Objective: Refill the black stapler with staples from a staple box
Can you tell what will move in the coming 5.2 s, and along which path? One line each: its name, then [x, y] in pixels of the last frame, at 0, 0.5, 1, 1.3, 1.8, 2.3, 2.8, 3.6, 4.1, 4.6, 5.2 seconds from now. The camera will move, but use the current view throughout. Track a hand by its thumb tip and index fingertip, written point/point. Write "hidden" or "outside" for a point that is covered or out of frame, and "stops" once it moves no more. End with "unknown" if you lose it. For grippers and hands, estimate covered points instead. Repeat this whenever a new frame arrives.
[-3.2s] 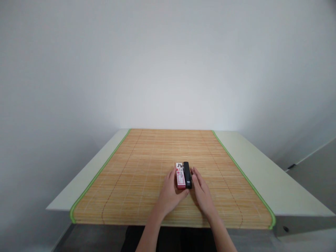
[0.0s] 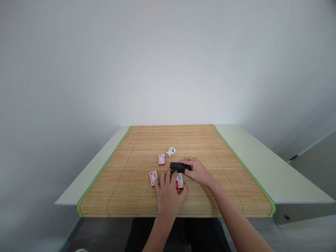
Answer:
black stapler: [180, 167] [180, 168] [180, 167] [179, 166] [189, 167] stops
larger red and white staple box: [180, 181] [181, 185] [180, 184] [180, 185] [180, 185] [179, 186] [183, 189] [184, 188] [190, 189] stops
left hand: [183, 184]/[179, 172] [182, 191]/[184, 177] [184, 184]/[180, 172] [184, 184]/[180, 172] [184, 184]/[179, 171] [182, 188]/[176, 173] [176, 195]/[178, 187] [177, 195]/[177, 186] [175, 196]/[175, 186] [176, 185]/[176, 173] [177, 186]/[176, 172]
right hand: [186, 170]/[179, 164] [187, 170]/[179, 164] [183, 171]/[177, 164] [176, 168]/[173, 163] [208, 164]/[206, 159] [215, 179]/[212, 165] [193, 194]/[193, 191] [194, 193]/[191, 183] [202, 194]/[199, 184] [179, 171]/[178, 168] [179, 170]/[177, 170]

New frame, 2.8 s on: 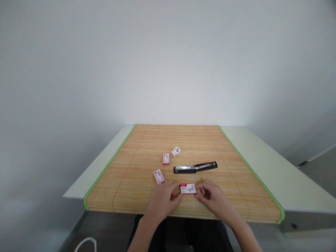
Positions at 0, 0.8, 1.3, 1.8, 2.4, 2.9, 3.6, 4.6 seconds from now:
larger red and white staple box: [188, 189] [189, 188] [195, 189] [193, 189] [193, 189] [193, 189] [193, 189] [185, 189]
left hand: [181, 195]/[183, 187] [182, 195]/[182, 186] [179, 195]/[180, 186] [181, 185]/[181, 172] [182, 186]/[181, 172] [182, 186]/[181, 172] [183, 187]/[181, 172] [181, 196]/[181, 186]
right hand: [198, 195]/[198, 192] [199, 194]/[196, 184] [207, 195]/[204, 185] [185, 171]/[183, 168] [184, 170]/[183, 170] [184, 170]/[182, 169] [181, 167]/[180, 168] [185, 189]/[185, 192]

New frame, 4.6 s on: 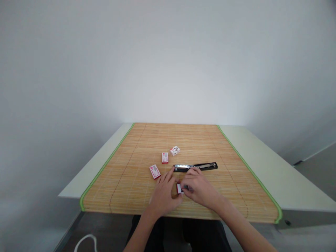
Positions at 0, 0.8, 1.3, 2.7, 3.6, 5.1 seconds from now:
black stapler: [195, 167] [195, 167] [195, 167] [186, 167] [188, 167] [189, 167]
larger red and white staple box: [184, 188] [193, 188] [189, 189] [188, 189] [188, 189] [173, 181]
small red and white staple box: [165, 157] [165, 157] [165, 157] [165, 157] [143, 151] [141, 154]
left hand: [180, 196]/[181, 186] [177, 195]/[177, 186] [180, 196]/[180, 187] [178, 188]/[182, 180] [147, 160]/[149, 156] [174, 184]/[175, 180]
right hand: [184, 189]/[184, 192] [204, 193]/[199, 185] [193, 194]/[190, 187] [188, 169]/[185, 161] [190, 170]/[188, 163] [191, 170]/[189, 162]

